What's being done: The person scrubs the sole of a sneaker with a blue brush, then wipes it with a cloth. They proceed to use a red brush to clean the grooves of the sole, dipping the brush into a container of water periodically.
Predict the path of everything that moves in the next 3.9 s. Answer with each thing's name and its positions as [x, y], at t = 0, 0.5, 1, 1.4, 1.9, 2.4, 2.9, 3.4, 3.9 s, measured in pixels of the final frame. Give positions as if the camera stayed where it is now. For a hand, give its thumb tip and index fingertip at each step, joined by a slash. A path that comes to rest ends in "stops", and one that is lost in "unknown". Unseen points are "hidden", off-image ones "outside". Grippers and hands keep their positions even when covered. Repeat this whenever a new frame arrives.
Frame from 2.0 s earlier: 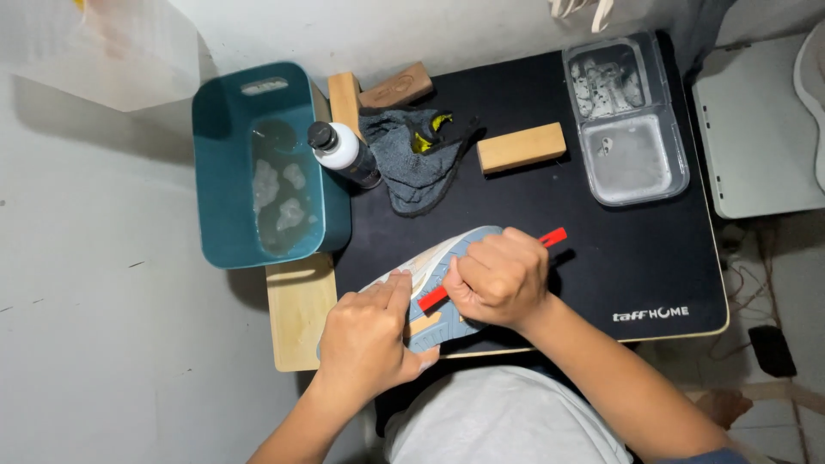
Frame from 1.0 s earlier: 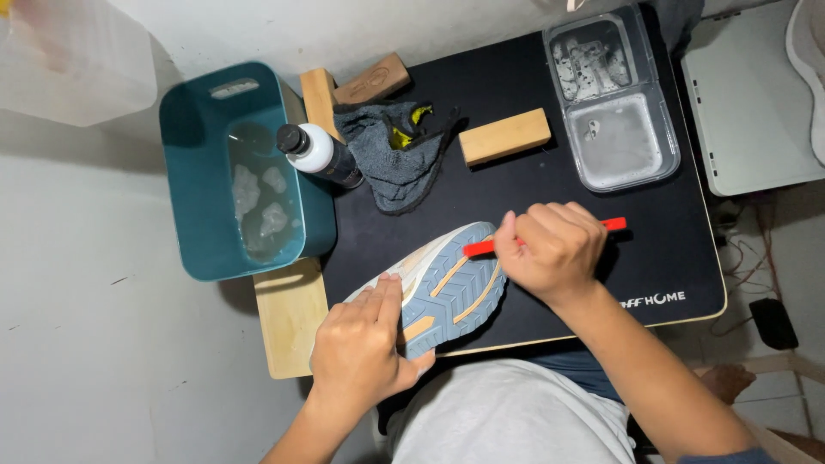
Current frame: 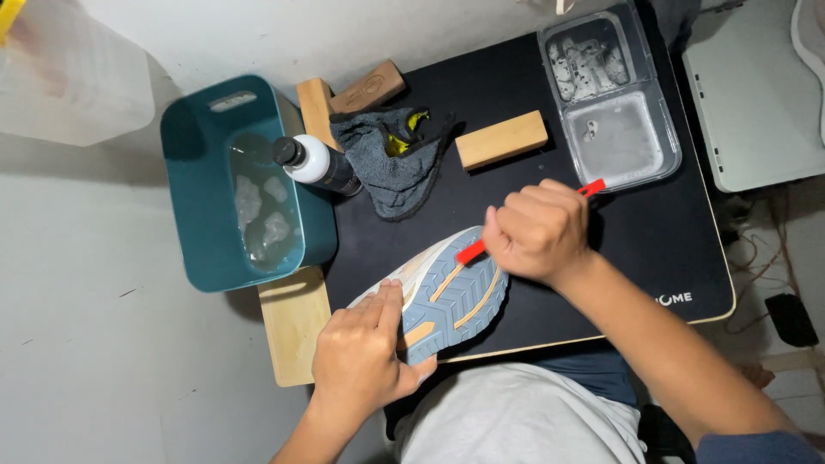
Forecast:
white sneaker with blue and orange sole: [415, 304] [416, 304] [420, 329] [423, 331] [420, 331] stops
thin red brush: [531, 222] [580, 241] [585, 261] [568, 290] [544, 313] [570, 310] [526, 310] [559, 304] [559, 315]
left hand: [429, 355]/[394, 284] [429, 353]/[394, 285] [428, 383]/[407, 305] [457, 372]/[432, 294] [461, 366]/[438, 292] [452, 371]/[436, 292] stops
right hand: [496, 204]/[524, 238] [540, 216]/[580, 255] [547, 233]/[587, 274] [547, 278]/[520, 243] [531, 300]/[474, 283] [563, 303]/[502, 281] [535, 311]/[466, 284] [551, 295]/[498, 279] [566, 309]/[500, 287]

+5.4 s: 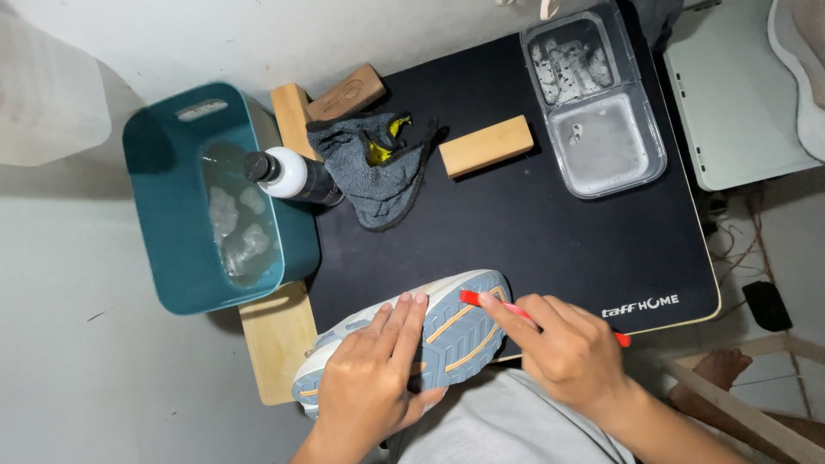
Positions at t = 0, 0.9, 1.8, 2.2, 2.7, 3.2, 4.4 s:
white sneaker with blue and orange sole: [402, 340] [408, 338] [413, 338] [418, 340] [417, 339] [416, 338] [423, 337]
thin red brush: [544, 318] [572, 318] [567, 311] [562, 311] [565, 320] [580, 340] [580, 350]
right hand: [537, 309]/[483, 294] [579, 324]/[521, 286] [568, 310]/[520, 277] [561, 306]/[520, 273] [565, 325]/[524, 281] [580, 346]/[540, 301] [581, 360]/[542, 312]

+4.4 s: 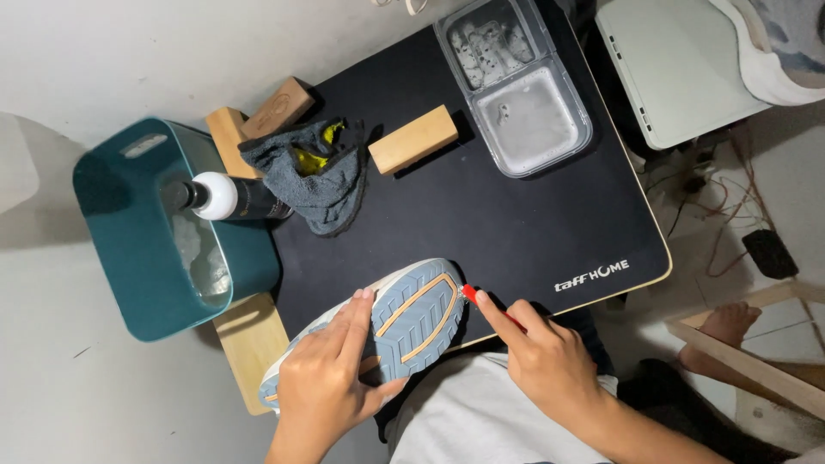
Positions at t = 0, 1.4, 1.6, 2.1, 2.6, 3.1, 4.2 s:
thin red brush: [526, 329] [492, 294] [522, 319] [520, 318] [591, 225] [589, 161] [582, 196]
right hand: [531, 338]/[483, 297] [488, 289]/[449, 260] [523, 331]/[479, 286] [521, 316]/[476, 281] [572, 200]/[535, 173] [569, 170]/[533, 129] [582, 159]/[549, 137]

